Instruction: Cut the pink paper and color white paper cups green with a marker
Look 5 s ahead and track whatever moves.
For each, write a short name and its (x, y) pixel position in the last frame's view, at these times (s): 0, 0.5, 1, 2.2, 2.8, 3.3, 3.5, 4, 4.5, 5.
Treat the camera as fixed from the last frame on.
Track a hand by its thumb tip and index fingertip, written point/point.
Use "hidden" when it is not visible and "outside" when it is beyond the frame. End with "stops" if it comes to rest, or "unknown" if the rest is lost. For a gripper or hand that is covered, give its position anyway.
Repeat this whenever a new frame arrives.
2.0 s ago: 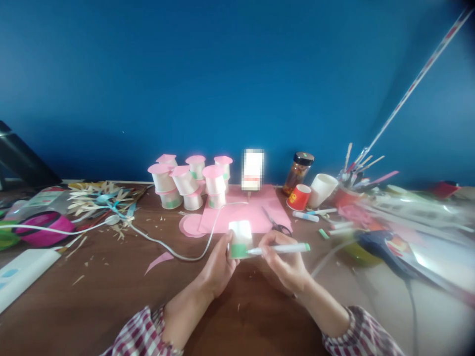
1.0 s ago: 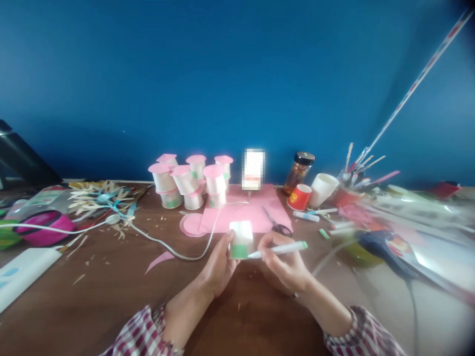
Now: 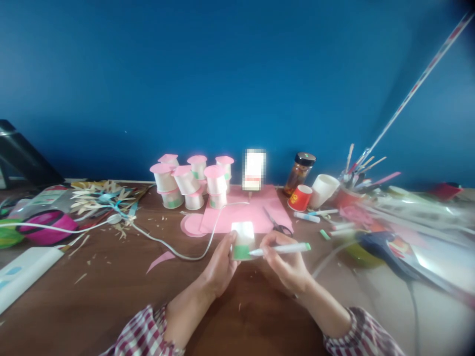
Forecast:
green marker with white barrel: (281, 249) (279, 249) (278, 252) (278, 253) (276, 253) (278, 252) (278, 251) (280, 245) (278, 243) (282, 238)
left hand: (235, 232)/(244, 235) (235, 232)/(245, 235) (236, 232)/(244, 236) (241, 234)/(247, 235) (240, 233)/(245, 235) (238, 233)/(243, 233) (237, 232)/(241, 233) (233, 231)/(238, 235) (234, 231)/(238, 234) (230, 229)/(236, 228)
right hand: (262, 246)/(264, 256) (262, 247)/(263, 256) (261, 250)/(262, 257) (260, 251)/(261, 257) (260, 251)/(260, 257) (260, 251)/(260, 256) (262, 248)/(262, 253) (263, 244)/(262, 244) (263, 244)/(262, 246) (269, 237)/(269, 243)

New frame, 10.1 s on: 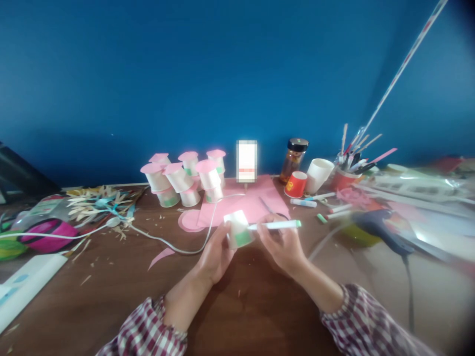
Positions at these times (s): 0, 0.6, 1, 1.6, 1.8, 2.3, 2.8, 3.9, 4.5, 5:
green marker with white barrel: (275, 225) (274, 226) (273, 226) (271, 242) (272, 240) (272, 240) (272, 239) (281, 236) (269, 242) (268, 242)
right hand: (260, 226)/(259, 231) (260, 227)/(259, 230) (260, 227)/(259, 231) (255, 237)/(251, 238) (255, 236)/(251, 237) (255, 236)/(251, 236) (255, 235)/(252, 237) (262, 232)/(262, 231) (253, 238)/(252, 239) (253, 236)/(251, 238)

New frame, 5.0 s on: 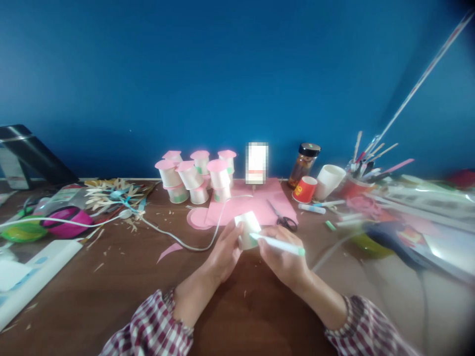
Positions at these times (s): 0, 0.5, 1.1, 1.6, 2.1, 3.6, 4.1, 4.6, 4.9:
green marker with white barrel: (278, 244) (281, 243) (279, 242) (280, 242) (281, 240) (286, 236) (287, 236) (287, 236) (282, 244)
right hand: (262, 238)/(261, 240) (264, 238)/(263, 240) (263, 237)/(261, 239) (264, 237)/(261, 239) (266, 236)/(263, 239) (270, 233)/(268, 235) (271, 232)/(270, 235) (271, 233)/(271, 236) (267, 237)/(264, 240)

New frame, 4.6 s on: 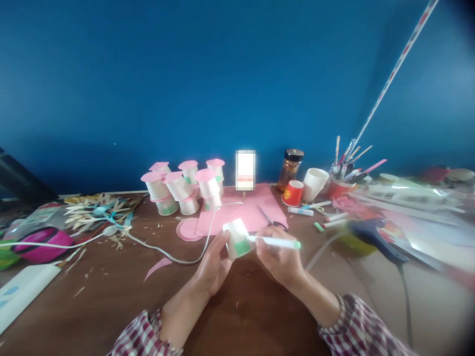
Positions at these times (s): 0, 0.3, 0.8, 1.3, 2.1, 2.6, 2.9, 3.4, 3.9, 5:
green marker with white barrel: (275, 241) (270, 251) (270, 245) (272, 243) (272, 242) (274, 240) (271, 243) (274, 238) stops

